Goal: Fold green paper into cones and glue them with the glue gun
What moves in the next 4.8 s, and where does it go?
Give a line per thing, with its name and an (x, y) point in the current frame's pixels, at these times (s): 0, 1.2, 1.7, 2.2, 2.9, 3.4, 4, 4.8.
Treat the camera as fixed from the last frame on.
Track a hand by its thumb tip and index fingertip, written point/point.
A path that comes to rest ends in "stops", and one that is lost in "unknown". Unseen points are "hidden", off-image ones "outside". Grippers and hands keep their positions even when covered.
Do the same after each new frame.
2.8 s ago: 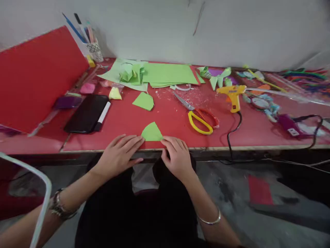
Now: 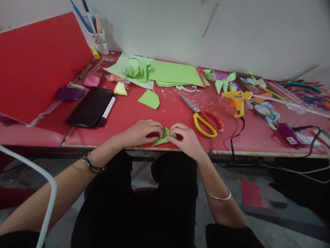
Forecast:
left hand: (159, 138)/(162, 138) (158, 145)/(158, 143) (160, 144)/(158, 143) (160, 143)/(159, 142) (157, 141)/(163, 138) (154, 143)/(162, 138) (160, 144)/(154, 144) (159, 144)/(155, 145)
right hand: (167, 137)/(171, 140) (166, 132)/(170, 137) (166, 132)/(170, 137) (166, 132)/(169, 136) (162, 141)/(164, 141) (159, 138)/(165, 139) stops

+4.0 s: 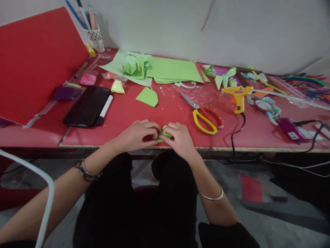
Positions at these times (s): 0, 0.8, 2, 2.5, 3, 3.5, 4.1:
left hand: (159, 143)/(153, 142) (158, 142)/(154, 143) (154, 147)/(162, 142) (152, 150)/(161, 142) (147, 149)/(156, 144) (151, 141)/(158, 141) (156, 147)/(166, 133)
right hand: (159, 136)/(163, 137) (159, 136)/(164, 137) (160, 134)/(165, 136) (161, 134)/(164, 136) (160, 134)/(164, 135) (169, 132)/(173, 136) (173, 128)/(172, 128)

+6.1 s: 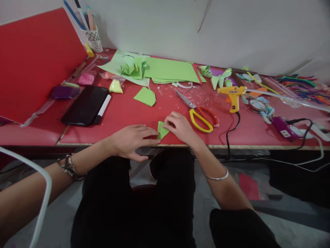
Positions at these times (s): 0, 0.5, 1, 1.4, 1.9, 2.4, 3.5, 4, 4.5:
small folded green paper: (162, 130) (162, 123) (162, 122) (163, 122) (162, 124) (162, 125) (154, 129) (152, 127) (151, 127)
left hand: (147, 156)/(160, 144) (148, 152)/(160, 135) (147, 150)/(161, 136) (147, 150)/(160, 136) (154, 141)/(160, 120) (162, 127)/(163, 109) (146, 136)/(155, 129) (145, 158)/(152, 134) (139, 158)/(151, 138)
right hand: (162, 125)/(166, 127) (165, 124)/(166, 118) (165, 123)/(164, 113) (171, 117)/(165, 112) (166, 123)/(164, 117) (168, 125)/(165, 123) (163, 147)/(156, 134) (190, 128)/(184, 121) (228, 110)/(241, 106)

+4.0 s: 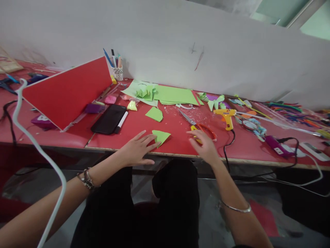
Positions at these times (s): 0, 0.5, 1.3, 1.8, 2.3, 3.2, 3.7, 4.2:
yellow hot glue gun: (227, 115) (226, 115) (231, 105) (189, 127) (182, 132) (181, 131) (181, 130) (181, 128)
left hand: (155, 163)/(161, 144) (149, 163)/(159, 146) (150, 163)/(159, 144) (152, 159)/(159, 140) stops
right hand: (192, 139)/(188, 133) (225, 128)/(236, 125) (225, 111)/(229, 110) (185, 137)/(190, 131) (182, 141)/(184, 138) (185, 139)/(189, 138) (186, 138)/(190, 137) (186, 135)/(190, 135)

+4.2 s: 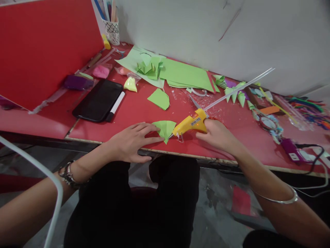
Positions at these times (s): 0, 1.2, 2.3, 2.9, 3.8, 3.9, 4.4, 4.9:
small folded green paper: (166, 130) (165, 130) (165, 130) (165, 132) (164, 137) (163, 136) (164, 133) (161, 128)
yellow hot glue gun: (193, 123) (198, 117) (201, 111) (254, 119) (258, 125) stops
left hand: (150, 157)/(163, 140) (149, 156)/(163, 140) (149, 156)/(162, 140) (152, 151)/(161, 132) (162, 133)/(162, 133) (163, 131)/(163, 131) (161, 136)/(165, 129) (163, 160)/(170, 138)
right hand: (198, 132)/(203, 132) (201, 126)/(204, 126) (204, 122)/(207, 120) (248, 124)/(252, 123) (206, 145)/(205, 140) (183, 144)/(183, 138) (171, 134)/(169, 133) (169, 134)/(169, 133)

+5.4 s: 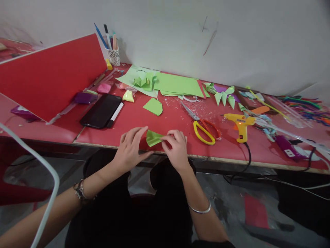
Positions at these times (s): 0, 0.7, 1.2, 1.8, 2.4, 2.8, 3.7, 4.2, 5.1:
small folded green paper: (154, 138) (160, 139) (161, 140) (159, 139) (160, 140) (162, 140) (157, 137) stops
left hand: (151, 149)/(147, 127) (151, 141)/(150, 122) (152, 142)/(152, 123) (153, 142)/(156, 130) (157, 143)/(157, 142) (157, 142)/(156, 144) (148, 136)/(152, 136) (149, 145)/(154, 139) (150, 145)/(154, 139)
right hand: (164, 141)/(160, 140) (161, 143)/(166, 125) (163, 144)/(163, 128) (167, 144)/(164, 143) (167, 143)/(166, 143) (163, 144)/(164, 139) (172, 142)/(174, 130) (168, 143)/(158, 137) (169, 139)/(161, 128)

